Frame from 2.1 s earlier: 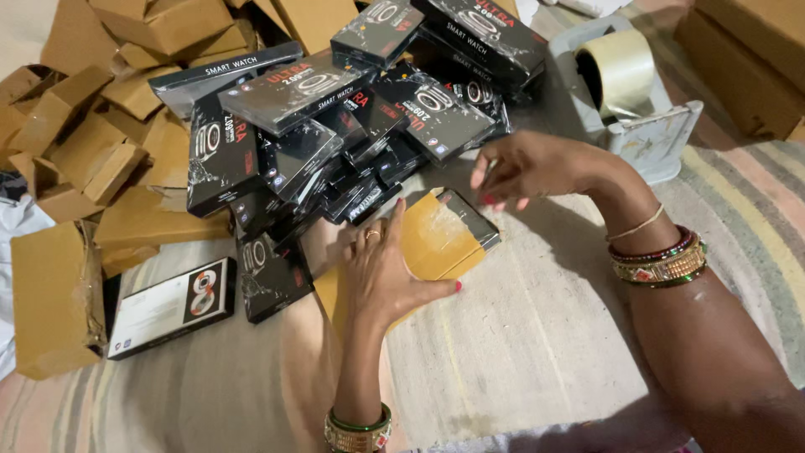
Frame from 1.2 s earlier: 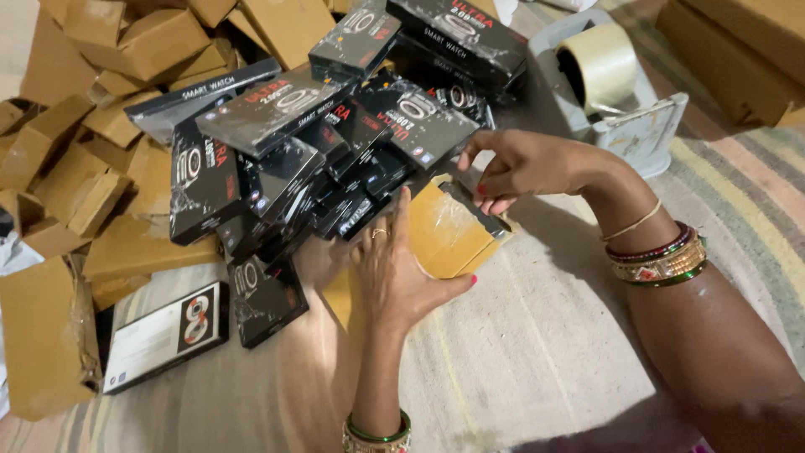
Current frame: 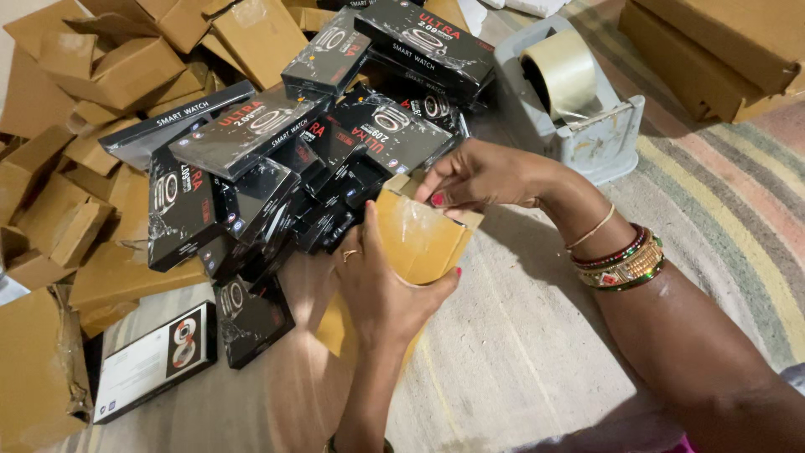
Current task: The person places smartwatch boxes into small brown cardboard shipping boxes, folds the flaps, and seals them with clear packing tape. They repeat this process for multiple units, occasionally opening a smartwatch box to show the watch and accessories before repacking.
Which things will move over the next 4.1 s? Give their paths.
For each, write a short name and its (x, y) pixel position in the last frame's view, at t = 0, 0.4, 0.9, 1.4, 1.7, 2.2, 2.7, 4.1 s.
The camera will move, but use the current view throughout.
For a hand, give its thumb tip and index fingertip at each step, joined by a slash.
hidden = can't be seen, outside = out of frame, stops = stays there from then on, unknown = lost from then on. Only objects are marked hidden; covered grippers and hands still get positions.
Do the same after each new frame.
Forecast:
small brown cardboard shipping box: (400, 267) (403, 297) (402, 294) (402, 301) (401, 298) (398, 304) (399, 307) (405, 312)
left hand: (457, 270)/(369, 197) (471, 261)/(390, 189) (478, 265)/(419, 206) (482, 272)/(430, 190) (483, 267)/(448, 215) (483, 267)/(447, 222) (480, 266)/(445, 227) (438, 249)/(403, 211)
right hand: (438, 206)/(419, 205) (461, 206)/(452, 200) (453, 210)/(458, 206) (445, 214)/(445, 215) (470, 228)/(469, 207) (587, 102)/(630, 93) (637, 86)/(637, 86) (491, 223)/(485, 198)

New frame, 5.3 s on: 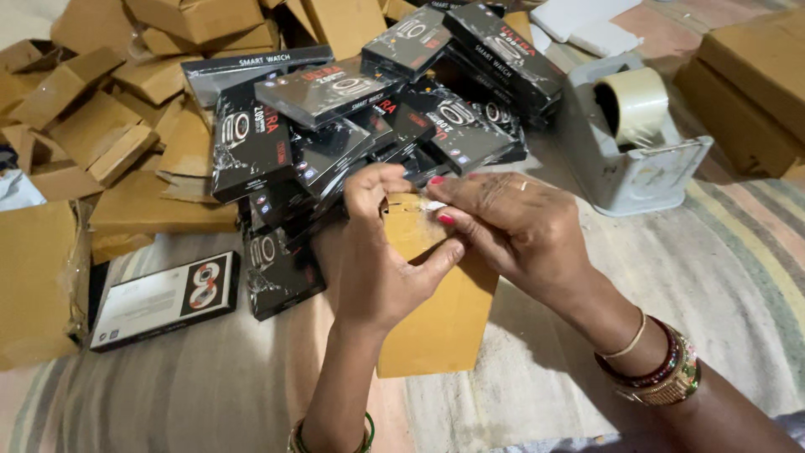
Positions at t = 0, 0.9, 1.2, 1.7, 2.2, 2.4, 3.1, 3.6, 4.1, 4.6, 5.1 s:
small brown cardboard shipping box: (438, 289) (473, 256) (472, 225) (449, 259) (477, 248) (470, 253) (488, 258) hidden hidden hidden hidden
black Ultra smartwatch box: (458, 126) (458, 126) (458, 126) (458, 126) (458, 126) (458, 126) (458, 126) (458, 126) (458, 126) (444, 117) (507, 210)
left hand: (463, 237)/(394, 171) (476, 272)/(446, 232) (463, 258)/(464, 218) (370, 245)/(373, 218) (459, 269)/(422, 226) (453, 268)/(417, 227) (384, 278)/(363, 246) (414, 283)/(397, 260) (415, 288)/(399, 265) (413, 285)/(410, 272) (416, 281)/(412, 267)
right hand: (443, 214)/(436, 181) (515, 171)/(505, 157) (578, 144)/(545, 152) (497, 215)/(503, 180) (433, 276)/(436, 213) (446, 256)/(453, 205) (539, 214)/(535, 177) unknown

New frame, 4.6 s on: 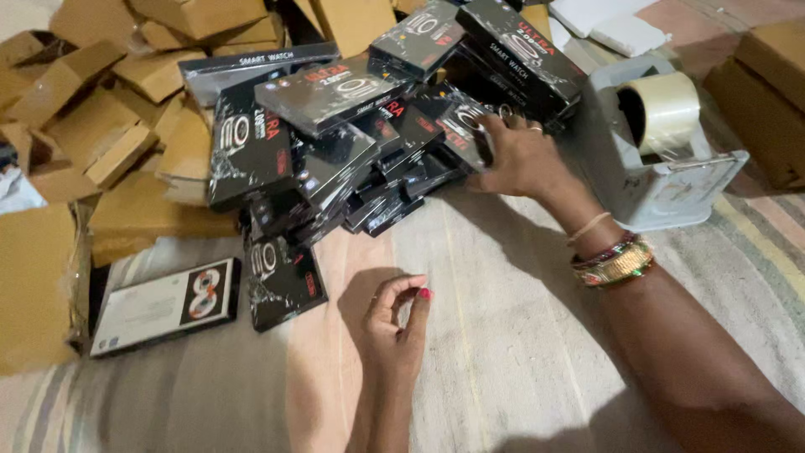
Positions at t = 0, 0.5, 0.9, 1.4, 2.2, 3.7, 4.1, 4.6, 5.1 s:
black Ultra smartwatch box: (463, 126) (528, 223) (537, 223) (529, 209) (553, 155) (595, 129) (630, 170) (675, 177) (640, 163)
brown cardboard shipping box with torn flap: (352, 23) (352, 23) (352, 23) outside outside (486, 289) (480, 310) (488, 306) (507, 285)
left hand: (424, 302)/(421, 288) (427, 299)/(424, 284) (427, 156)/(422, 157) outside (406, 31)/outside (505, 298)/(480, 247) (513, 306)/(487, 255) (539, 313)/(492, 240) (551, 302)/(522, 283)
right hand: (470, 192)/(482, 122) (525, 232)/(526, 170) (503, 244)/(503, 156) (490, 200)/(507, 182) (539, 141)/(528, 129) (611, 95)/(671, 88) (638, 156)/(698, 157) (694, 166)/(767, 178) (644, 181)/(704, 176)

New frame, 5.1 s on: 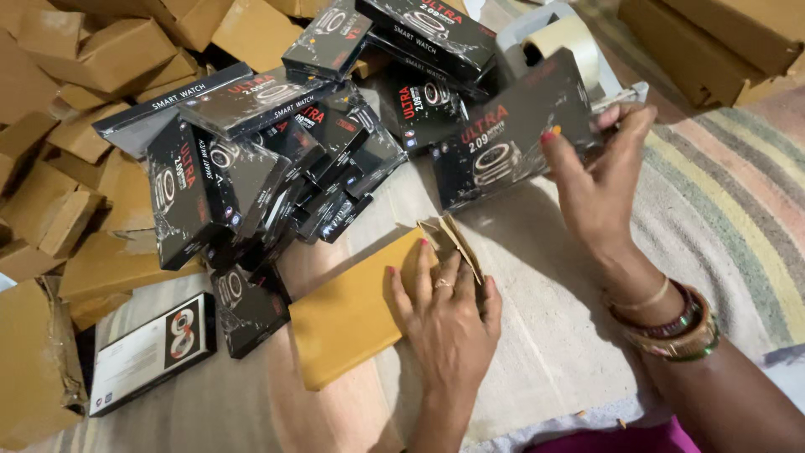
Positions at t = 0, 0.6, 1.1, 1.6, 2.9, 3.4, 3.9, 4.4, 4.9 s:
black Ultra smartwatch box: (516, 136) (492, 202) (499, 210) stops
brown cardboard shipping box with torn flap: (375, 302) (377, 311) (378, 314) (383, 316) (395, 320) (418, 338) (418, 353) (414, 361) (407, 369)
left hand: (490, 277)/(465, 262) (471, 276)/(458, 257) (481, 281)/(463, 252) (485, 280)/(462, 251) (410, 203)/(417, 189) (449, 215)/(463, 200) (467, 228)/(468, 223) (453, 223)/(448, 219) (432, 247)/(422, 217)
right hand: (555, 137)/(607, 120) (565, 233)/(581, 217) (600, 90)/(628, 112) (653, 95)/(657, 105) (670, 130)/(689, 135) (517, 260)/(521, 247) (495, 230)/(512, 215) (503, 248)/(543, 220) (466, 265)/(455, 233)

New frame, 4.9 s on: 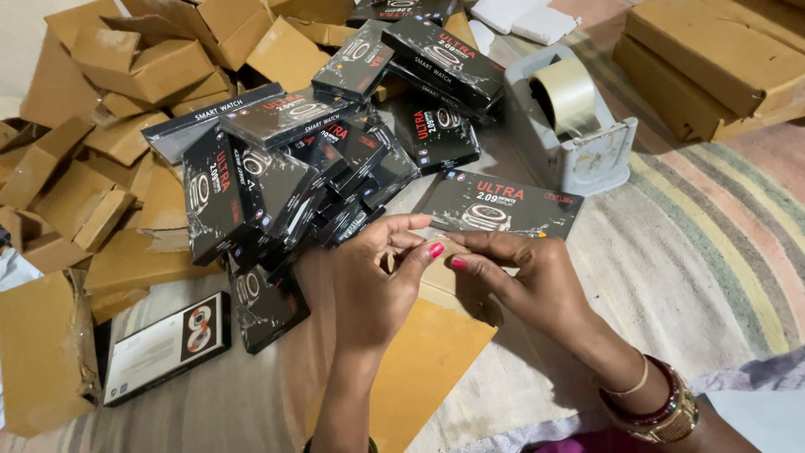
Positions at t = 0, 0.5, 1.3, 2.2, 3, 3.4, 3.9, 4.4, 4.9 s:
left hand: (436, 243)/(429, 217) (436, 251)/(438, 246) (428, 235)/(424, 251) (462, 277)/(452, 266) (456, 279)/(434, 277) (458, 285)/(458, 277) (459, 281)/(460, 269) (456, 281)/(459, 274) (459, 277)/(455, 274)
right hand: (465, 262)/(456, 234) (452, 266)/(455, 260) (505, 227)/(495, 223) (601, 112)/(605, 123) (611, 168)/(615, 165) (592, 232)/(587, 231) (480, 290)/(481, 275) (474, 284)/(483, 265) (483, 301)/(499, 281)

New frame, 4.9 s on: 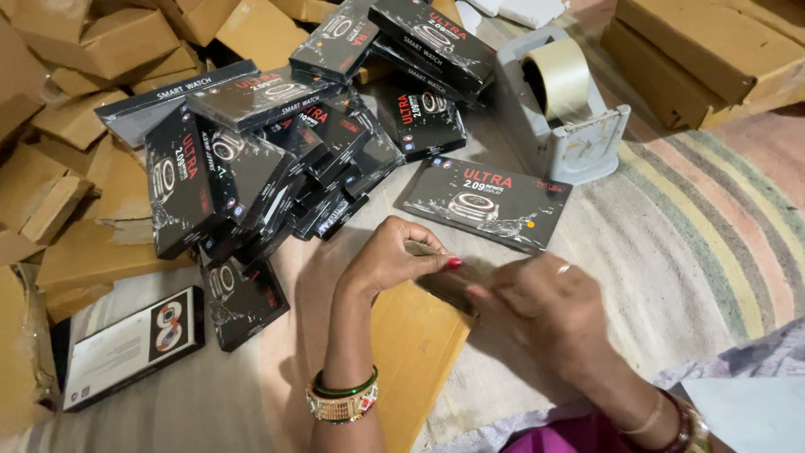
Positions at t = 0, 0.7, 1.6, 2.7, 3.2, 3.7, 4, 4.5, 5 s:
black Ultra smartwatch box: (484, 203) (484, 203) (484, 203) (484, 203) (486, 198) (482, 204) (490, 204) (519, 245) (487, 273)
brown cardboard shipping box with torn flap: (407, 352) (411, 354) (409, 347) (410, 351) (400, 339) (360, 350) stops
left hand: (450, 265)/(445, 261) (450, 271)/(448, 264) (414, 235)/(421, 245) (392, 220)/(403, 222) (456, 356)/(379, 235) (426, 300)/(404, 272) (457, 329)/(405, 251) (463, 356)/(389, 253) (428, 374)/(384, 243)
right hand: (477, 290)/(494, 269) (461, 280)/(463, 275) (488, 284)/(474, 283) (487, 281)/(474, 269) (511, 243)/(527, 223) (522, 220)/(575, 167) (556, 213)/(589, 170) (600, 237)/(614, 189) (536, 245)/(527, 209)

